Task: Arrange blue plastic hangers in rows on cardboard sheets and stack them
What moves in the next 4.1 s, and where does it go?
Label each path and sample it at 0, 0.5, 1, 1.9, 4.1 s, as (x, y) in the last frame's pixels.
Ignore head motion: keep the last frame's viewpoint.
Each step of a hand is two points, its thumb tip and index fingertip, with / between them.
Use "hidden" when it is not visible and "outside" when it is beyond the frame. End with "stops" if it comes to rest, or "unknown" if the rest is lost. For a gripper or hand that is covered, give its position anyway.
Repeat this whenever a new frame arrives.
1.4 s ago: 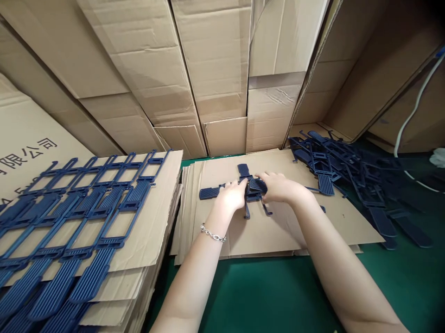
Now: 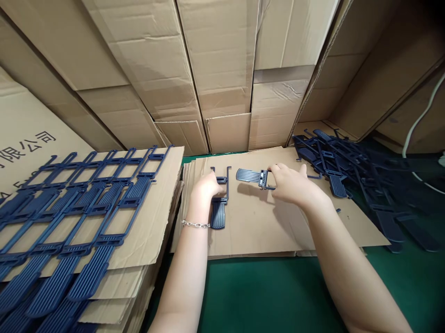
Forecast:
blue plastic hanger: (220, 196) (216, 188) (215, 176) (213, 177) (212, 181)
blue plastic hanger: (270, 179) (248, 190) (241, 187) (232, 181) (232, 180)
blue plastic hanger: (301, 190) (301, 190) (301, 190) (301, 190) (259, 179)
left hand: (225, 193)/(219, 180) (213, 182)/(210, 168) (221, 183)/(220, 170) (222, 185)/(220, 173) (272, 212)/(268, 191)
right hand: (280, 188)/(268, 174) (255, 190)/(238, 180) (229, 214)/(228, 194) (230, 205)/(230, 184) (333, 174)/(347, 154)

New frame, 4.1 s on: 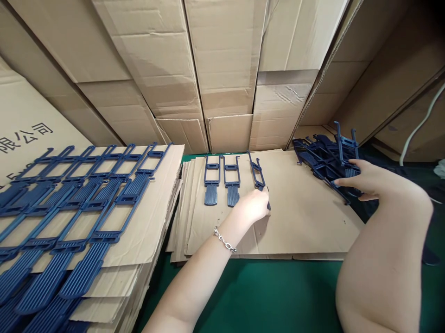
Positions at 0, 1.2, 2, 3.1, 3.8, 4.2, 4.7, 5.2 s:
blue plastic hanger: (259, 180) (253, 179) stops
blue plastic hanger: (348, 159) (285, 169) (266, 176) (268, 179) stops
blue plastic hanger: hidden hidden hidden hidden hidden hidden (254, 132) (232, 149)
blue plastic hanger: hidden hidden hidden hidden hidden hidden (306, 189) (286, 201)
blue plastic hanger: hidden hidden hidden hidden (342, 160) (341, 146) (334, 135) (316, 147)
left hand: (270, 214)/(267, 194) (263, 204)/(263, 196) (258, 200)/(262, 194) (368, 329)/(362, 332) (339, 275)/(337, 279) (292, 204)/(289, 206) (250, 164)/(246, 132) (242, 152)/(245, 141)
right hand: (332, 178)/(346, 159) (286, 189)/(287, 171) (268, 191)/(272, 185) (319, 173)/(350, 166) (346, 168)/(346, 162) (352, 156)/(344, 149) (305, 162)/(307, 157) (292, 180)/(278, 173)

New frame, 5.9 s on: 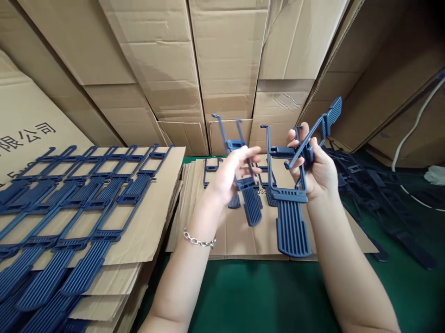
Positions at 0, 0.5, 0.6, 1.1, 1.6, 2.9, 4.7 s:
blue plastic hanger: (241, 173) (253, 183) (252, 184) (244, 176) (244, 177) (214, 162) (233, 169)
blue plastic hanger: (287, 190) (262, 183) (260, 175) (252, 175) (251, 177) (220, 158) (240, 167)
blue plastic hanger: (316, 134) (304, 142) (315, 140) (262, 177) (256, 181) (230, 165) (248, 170)
left hand: (245, 146)/(262, 150) (270, 179)/(275, 157) (264, 171)/(266, 151) (253, 167)/(260, 156) (256, 168)/(258, 163) (230, 154)/(222, 134) (241, 156)/(239, 155)
right hand: (308, 138)/(293, 123) (293, 145)/(291, 136) (302, 141)/(299, 134) (274, 160)/(266, 145) (268, 169)/(253, 148) (301, 171)/(302, 166) unknown

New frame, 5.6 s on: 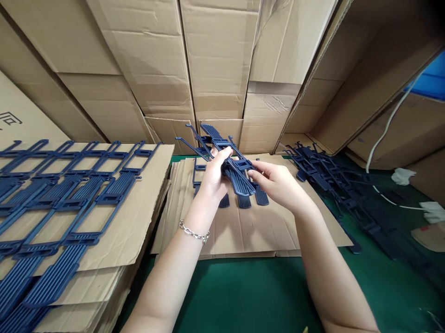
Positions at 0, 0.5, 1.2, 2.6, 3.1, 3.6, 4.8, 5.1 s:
blue plastic hanger: (219, 166) (209, 163) (206, 161) (181, 157) (193, 159) (194, 159) (196, 158) (205, 162)
blue plastic hanger: (224, 162) (215, 162) (211, 159) (186, 155) (195, 156) (198, 157) (193, 155) (198, 160)
blue plastic hanger: (233, 166) (221, 164) (219, 161) (193, 158) (203, 160) (204, 160) (198, 158) (202, 162)
blue plastic hanger: (229, 151) (224, 153) (222, 151) (193, 143) (205, 145) (206, 146) (206, 145) (208, 150)
blue plastic hanger: hidden hidden hidden hidden (308, 165) (297, 171) (277, 182) (276, 181)
left hand: (231, 150)/(228, 149) (217, 150)/(216, 148) (214, 150)/(211, 148) (180, 143)/(180, 140) (193, 145)/(193, 142) (196, 145)/(194, 144) (191, 141)/(194, 142) (198, 140)/(203, 140)
right hand: (250, 171)/(240, 164) (375, 214)/(386, 210) (374, 202)/(387, 202) unknown

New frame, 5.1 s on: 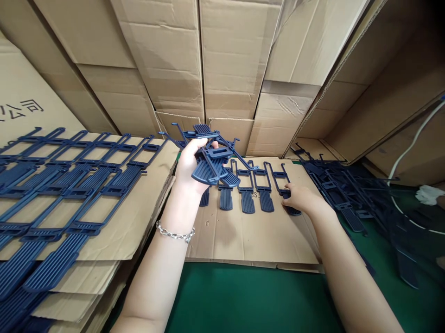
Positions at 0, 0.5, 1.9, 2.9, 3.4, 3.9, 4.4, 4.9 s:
blue plastic hanger: (210, 162) (238, 182) (200, 157) (209, 160) (246, 185) (227, 169) (178, 163) (160, 154)
blue plastic hanger: (203, 159) (234, 177) (205, 151) (212, 156) (249, 182) (232, 165) (171, 142) (144, 138)
blue plastic hanger: (207, 162) (239, 182) (226, 162) (234, 167) (262, 198) (252, 184) (285, 178) (209, 227)
blue plastic hanger: (214, 150) (259, 179) (314, 171) (300, 187) (300, 189) (298, 194) stops
left hand: (205, 139)/(210, 139) (250, 162)/(249, 150) (216, 152)/(206, 130) (223, 155)/(216, 137) (260, 177)/(267, 157) (244, 164)/(237, 146) (187, 147)/(187, 111) (154, 131)/(149, 124)
right hand: (285, 202)/(285, 189) (289, 175)/(287, 153) (309, 184)/(323, 189) (298, 196)/(308, 198) (289, 183)/(287, 153) (258, 215)/(254, 184) (288, 213)/(299, 180) (207, 277)/(194, 254)

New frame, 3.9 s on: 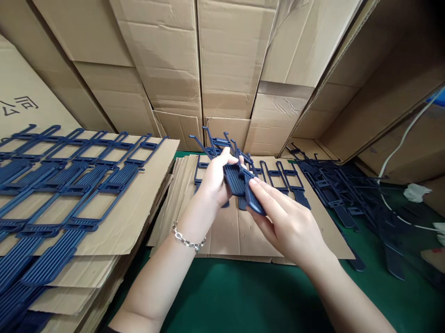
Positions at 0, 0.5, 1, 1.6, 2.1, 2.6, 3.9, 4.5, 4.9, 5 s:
blue plastic hanger: (224, 166) (176, 159) (158, 151) (195, 155) (204, 160) (193, 155) (239, 170) (246, 200) (228, 243) (226, 242)
blue plastic hanger: (228, 163) (169, 139) (143, 134) (188, 148) (196, 144) (187, 141) hidden (193, 131) (179, 130) (182, 127)
blue plastic hanger: (248, 180) (279, 174) (206, 223) (198, 230) (198, 230) (196, 227) (194, 230) stops
left hand: (239, 162)/(234, 144) (185, 143)/(185, 109) (153, 128)/(148, 121) (195, 141)/(191, 141) (204, 133)/(205, 129) (191, 127)/(189, 119) unknown
right hand: (253, 209)/(249, 179) (280, 207)/(289, 173) (204, 270)/(191, 248) (189, 277)/(182, 256) (187, 281)/(178, 258) (183, 280)/(177, 251) (235, 196)/(244, 156) (251, 216)/(256, 193) (231, 259)/(240, 240) (228, 257)/(239, 237)

